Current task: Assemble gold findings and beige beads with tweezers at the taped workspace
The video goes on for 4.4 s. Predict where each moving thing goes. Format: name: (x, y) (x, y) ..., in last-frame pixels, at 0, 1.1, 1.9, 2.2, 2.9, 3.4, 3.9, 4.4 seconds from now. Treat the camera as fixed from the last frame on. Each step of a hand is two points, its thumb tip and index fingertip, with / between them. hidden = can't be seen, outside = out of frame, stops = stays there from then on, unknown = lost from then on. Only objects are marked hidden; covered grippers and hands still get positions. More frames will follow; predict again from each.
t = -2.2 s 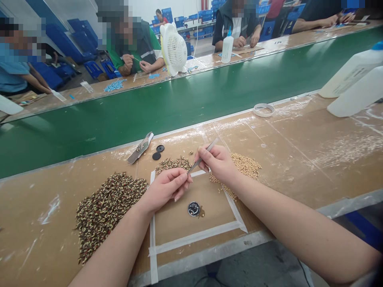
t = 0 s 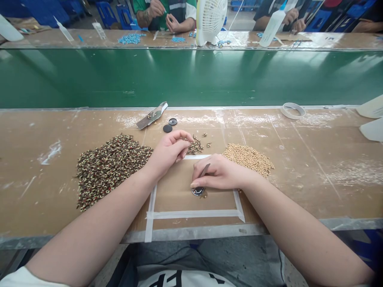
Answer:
metal tweezers: (202, 174) (225, 142) (233, 130) (231, 131) (229, 132) stops
left hand: (190, 145)/(192, 143) (199, 146)/(193, 143) (190, 136)/(186, 137) (192, 140)/(186, 133) (188, 136)/(184, 135) (185, 134)/(182, 133) (188, 137)/(186, 132) (185, 134)/(185, 135)
right hand: (193, 187)/(197, 191) (216, 141)/(213, 149) (233, 123)/(224, 131) (231, 123)/(222, 131) (228, 123)/(219, 132) stops

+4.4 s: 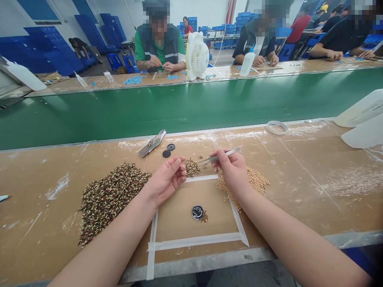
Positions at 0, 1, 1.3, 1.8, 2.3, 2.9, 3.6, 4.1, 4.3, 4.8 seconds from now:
metal tweezers: (220, 156) (214, 162) (213, 162) (211, 163) (211, 163) (202, 193) (200, 199) (217, 165) (221, 157) (222, 157)
left hand: (181, 161)/(183, 161) (195, 168)/(196, 169) (195, 169)/(196, 169) (196, 168)/(196, 169) (196, 167)/(197, 170) (191, 163)/(196, 162) (196, 169)/(197, 166) (194, 166)/(192, 164) (195, 166)/(193, 165) (198, 171)/(199, 168)
right hand: (218, 149)/(211, 157) (211, 155)/(205, 164) (211, 156)/(204, 165) (209, 155)/(204, 165) (208, 155)/(205, 167) (193, 203)/(203, 207) (192, 211)/(197, 214) (214, 157)/(212, 169) (219, 148)/(215, 160) (220, 147)/(215, 160)

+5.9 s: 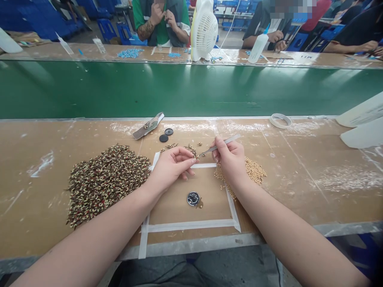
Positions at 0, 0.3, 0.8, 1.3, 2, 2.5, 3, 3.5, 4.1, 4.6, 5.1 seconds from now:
metal tweezers: (219, 146) (218, 146) (218, 146) (217, 146) (216, 146) (216, 146) (216, 147) (216, 147) (217, 145) (225, 140) (226, 141)
left hand: (199, 160)/(192, 158) (201, 161)/(192, 160) (201, 161)/(193, 160) (203, 163)/(193, 162) (201, 163)/(194, 162) (201, 164)/(193, 162) (200, 164)/(193, 162) (201, 165)/(193, 162) (199, 162)/(192, 161) (179, 152)/(175, 150) (173, 154)/(170, 153)
right hand: (217, 136)/(211, 149) (215, 137)/(211, 150) (214, 137)/(210, 150) (213, 138)/(209, 151) (210, 138)/(208, 151) (209, 139)/(209, 152) (209, 139)/(209, 152) (209, 140)/(208, 153) (213, 136)/(210, 148) (218, 132)/(214, 145) (219, 136)/(230, 150)

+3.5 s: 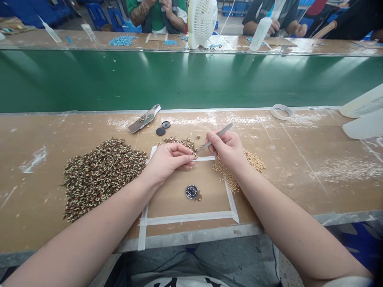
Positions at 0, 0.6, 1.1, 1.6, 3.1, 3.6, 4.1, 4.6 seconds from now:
metal tweezers: (214, 139) (216, 137) (223, 131) (225, 133) (217, 140) (217, 143) (218, 142) (221, 144)
left hand: (199, 158)/(191, 155) (196, 155)/(190, 154) (176, 145)/(172, 144) (170, 147)/(167, 147) (194, 150)/(196, 156) (197, 152)/(193, 161) (195, 151)/(192, 161) (193, 151)/(191, 158)
right hand: (207, 131)/(207, 145) (212, 128)/(208, 141) (216, 123)/(212, 137) (218, 128)/(229, 142) (214, 133)/(207, 146) (210, 139)/(205, 150) (212, 137)/(206, 147) (215, 141)/(208, 149)

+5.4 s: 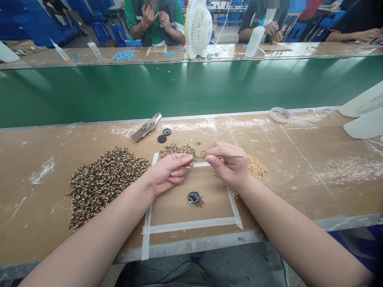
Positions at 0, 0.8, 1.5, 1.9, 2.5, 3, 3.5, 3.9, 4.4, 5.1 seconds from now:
metal tweezers: (221, 157) (222, 147) (206, 163) (195, 181) (193, 188) (195, 185) (194, 189) (207, 168) (224, 141) (216, 144)
left hand: (194, 157)/(191, 166) (191, 158)/(192, 166) (149, 169)/(143, 173) (181, 162)/(177, 164) (188, 169)/(187, 172) (189, 178)/(183, 181) (189, 171)/(189, 172) (191, 167)/(190, 170) (192, 178)/(189, 178) (201, 170)/(195, 164)
right hand: (205, 157)/(204, 162) (217, 141)/(211, 154) (195, 162)/(200, 175) (184, 188)/(198, 193) (184, 197)/(200, 200) (185, 194)/(199, 197) (184, 198)/(200, 200) (196, 172)/(202, 182) (228, 125)/(222, 143) (210, 136)/(209, 151)

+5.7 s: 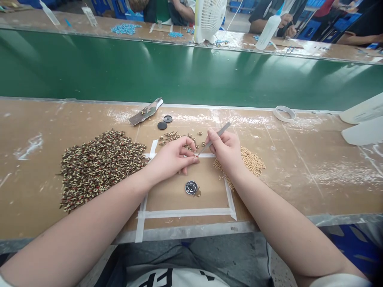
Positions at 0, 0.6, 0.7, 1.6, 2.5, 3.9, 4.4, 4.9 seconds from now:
metal tweezers: (215, 137) (214, 139) (215, 139) (216, 137) (226, 129) (220, 133) (222, 136) (223, 135)
left hand: (201, 160)/(194, 152) (201, 159)/(191, 152) (201, 159)/(190, 151) (201, 157)/(197, 153) (181, 145)/(181, 145) (195, 144)/(192, 158) stops
right hand: (208, 129)/(207, 145) (208, 130)/(207, 145) (207, 130)/(206, 145) (212, 127)/(209, 142) (220, 124)/(223, 136) (217, 126)/(208, 138) (217, 129)/(209, 142) (218, 128)/(209, 141)

